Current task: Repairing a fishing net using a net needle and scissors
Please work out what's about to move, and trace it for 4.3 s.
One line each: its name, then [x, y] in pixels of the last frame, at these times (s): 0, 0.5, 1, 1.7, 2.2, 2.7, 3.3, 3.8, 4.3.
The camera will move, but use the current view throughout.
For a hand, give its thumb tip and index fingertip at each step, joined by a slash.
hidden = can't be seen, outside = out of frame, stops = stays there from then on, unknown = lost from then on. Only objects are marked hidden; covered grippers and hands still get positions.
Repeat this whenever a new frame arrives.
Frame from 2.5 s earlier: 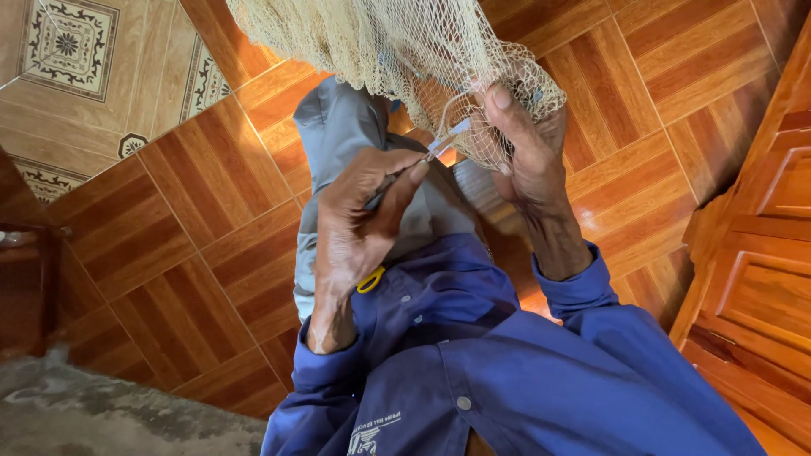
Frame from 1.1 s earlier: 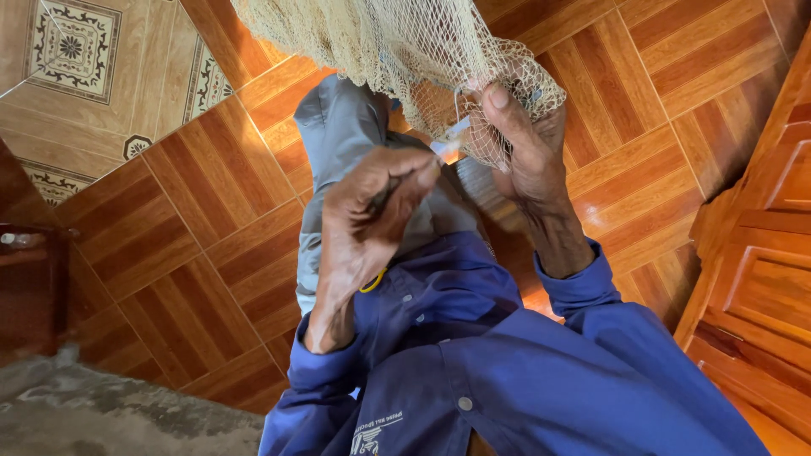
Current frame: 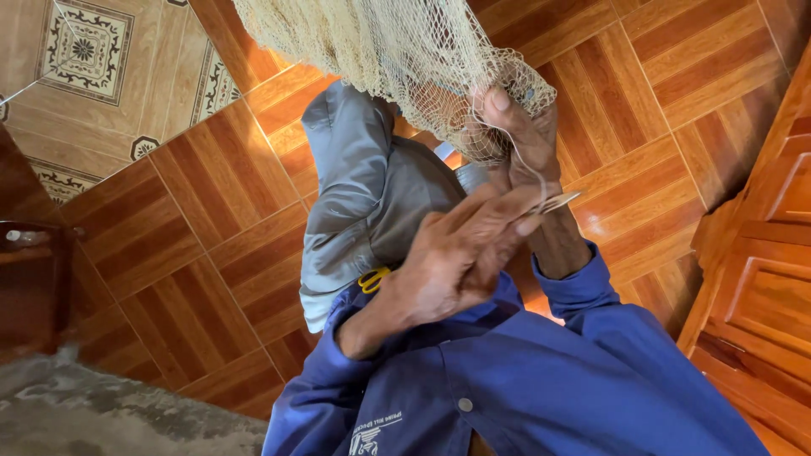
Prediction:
wooden net needle: [526, 213] [565, 171] [519, 196] [478, 182] [446, 150] [463, 186] [714, 279] [771, 340] [593, 273]
left hand: [524, 231]/[537, 190] [567, 193]/[586, 150] [519, 211]/[525, 194] [482, 199]/[494, 138] [447, 169]/[453, 144] [421, 271]/[471, 164] [687, 281]/[714, 246] [792, 366]/outside [610, 296]/[638, 271]
right hand: [487, 92]/[478, 95] [484, 112]/[489, 77] [507, 108]/[517, 78] [482, 174]/[527, 87] [514, 95]/[520, 96] [477, 135]/[483, 82] [470, 132]/[479, 96] [479, 103]/[457, 85] [493, 102]/[493, 83]

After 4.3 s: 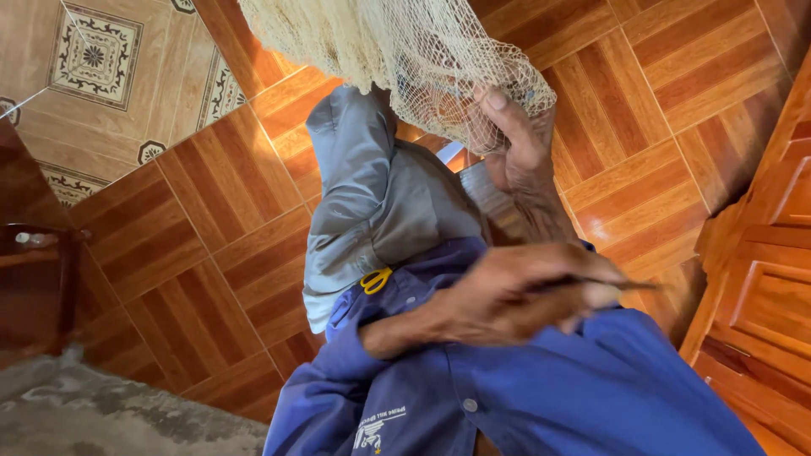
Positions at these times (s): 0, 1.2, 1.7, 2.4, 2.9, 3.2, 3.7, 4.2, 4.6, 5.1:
cream fishing net: [411, 57] [420, 59] [427, 51] [433, 40] [428, 43] [426, 44] stops
wooden net needle: [583, 282] [419, 145] [433, 141] [433, 132] [430, 134] [433, 136] [446, 114] stops
left hand: [598, 306]/[626, 281] [431, 153]/[433, 136] [442, 151]/[447, 132] [438, 145]/[445, 130] [440, 144]/[445, 127] [443, 144]/[448, 131] [455, 126]/[459, 110] [459, 126]/[466, 103] [461, 127]/[471, 107] [458, 132]/[462, 114]
right hand: [491, 113]/[491, 95] [500, 145]/[513, 107] [525, 125]/[528, 86] [533, 77]/[528, 74] [508, 118]/[536, 76] [507, 121]/[536, 71] [540, 67]/[523, 66] [532, 64]/[516, 68] [530, 63]/[514, 73] [528, 61]/[518, 95]

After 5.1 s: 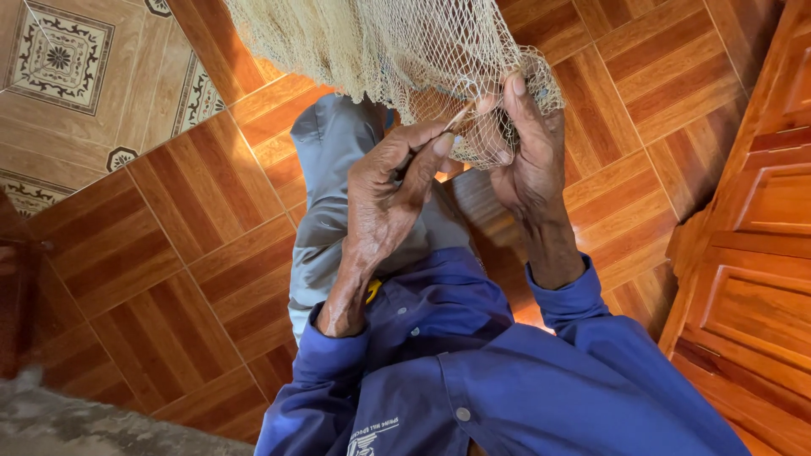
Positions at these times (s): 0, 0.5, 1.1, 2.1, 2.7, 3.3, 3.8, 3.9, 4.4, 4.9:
wooden net needle: [438, 132] [438, 121] [416, 119] [436, 133] stops
left hand: [446, 148]/[450, 130] [445, 138]/[447, 113] [414, 144]/[414, 118] [432, 151]/[434, 125] [435, 150]/[439, 130] [437, 152]/[439, 127] [436, 149]/[439, 127] [438, 149]/[439, 128] stops
right hand: [513, 80]/[503, 113] [510, 88]/[501, 78] [487, 122]/[491, 86] [483, 121]/[483, 122] [482, 124]/[479, 131] [484, 122]/[484, 133] [484, 120]/[482, 136] [484, 121]/[482, 134] [485, 122]/[476, 130] [484, 121]/[477, 124]

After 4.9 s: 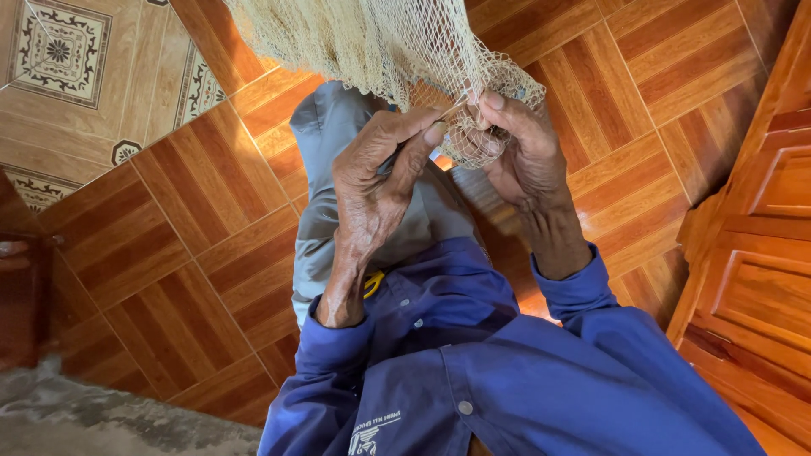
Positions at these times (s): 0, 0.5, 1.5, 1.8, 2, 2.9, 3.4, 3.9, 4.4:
wooden net needle: [436, 119] [422, 127] [436, 120] [438, 120] [439, 119] [435, 119] [436, 120] [450, 127] [440, 122]
left hand: [438, 133]/[437, 111] [423, 143]/[425, 123] [437, 135]/[440, 111] [437, 136]/[440, 115] [438, 135]/[442, 114] [435, 137]/[437, 114] [436, 135]/[438, 115] [445, 146]/[445, 122] [432, 140]/[436, 114]
right hand: [486, 108]/[479, 112] [487, 101]/[486, 120] [486, 103]/[476, 99] [487, 108]/[486, 107] [486, 107]/[484, 109] [467, 146]/[479, 109] [481, 111]/[474, 107] [479, 126]/[475, 107] [478, 109]/[476, 101]

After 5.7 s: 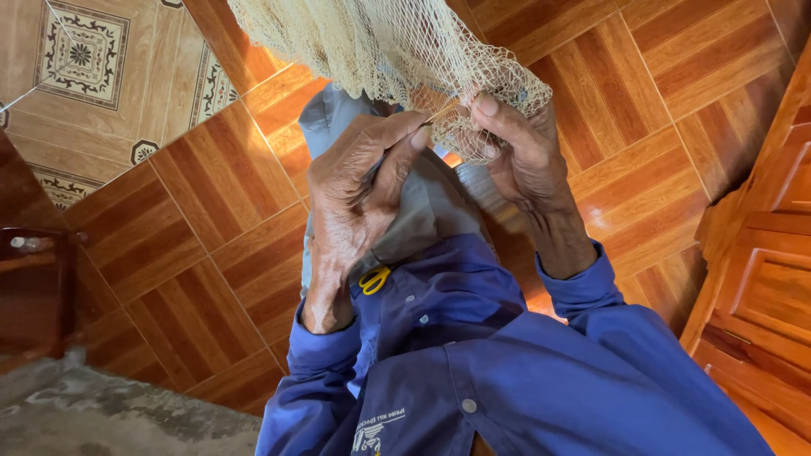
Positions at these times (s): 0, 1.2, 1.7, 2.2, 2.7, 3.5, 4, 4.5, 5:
wooden net needle: [422, 123] [438, 128] [436, 128] [440, 123] [443, 124] [407, 120] [316, 222] [224, 245] [363, 187]
left hand: [423, 139]/[428, 123] [439, 148]/[440, 127] [435, 147]/[439, 126] [438, 143]/[442, 120] [443, 143]/[446, 119] [422, 109]/[432, 101] [329, 225]/[347, 194] [218, 249]/[229, 235] [416, 159]/[405, 135]
right hand: [480, 104]/[482, 93] [477, 101]/[483, 102] [478, 100]/[482, 99] [476, 100]/[478, 102] [475, 103]/[488, 118] [456, 126]/[475, 87] [466, 111]/[477, 90] [470, 103]/[475, 83] [470, 109]/[498, 128]

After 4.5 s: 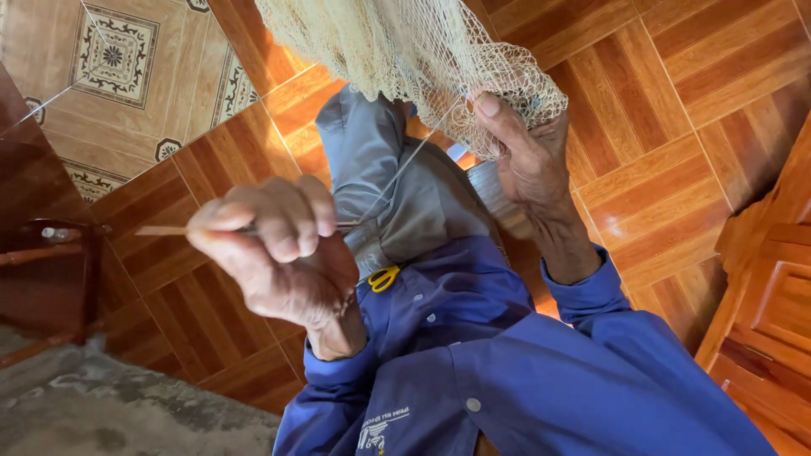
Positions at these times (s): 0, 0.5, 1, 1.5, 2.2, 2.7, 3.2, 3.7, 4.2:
wooden net needle: [241, 229] [375, 181] [351, 196] [342, 184] [385, 226] [387, 249] [408, 259] [459, 281] [472, 278]
left hand: [235, 233]/[246, 220] [426, 155]/[416, 131] [416, 164]/[417, 154] [390, 144]/[392, 138] [428, 198]/[433, 187] [436, 218]/[442, 207] [446, 252]/[459, 221] [492, 297]/[521, 220] [521, 247]/[534, 222]
right hand: [482, 102]/[487, 82] [482, 109]/[509, 128] [482, 105]/[500, 105] [483, 105]/[504, 118] [487, 106]/[496, 103] [482, 105]/[507, 121] [477, 116]/[499, 130] [490, 125]/[490, 103] [484, 123]/[492, 106]

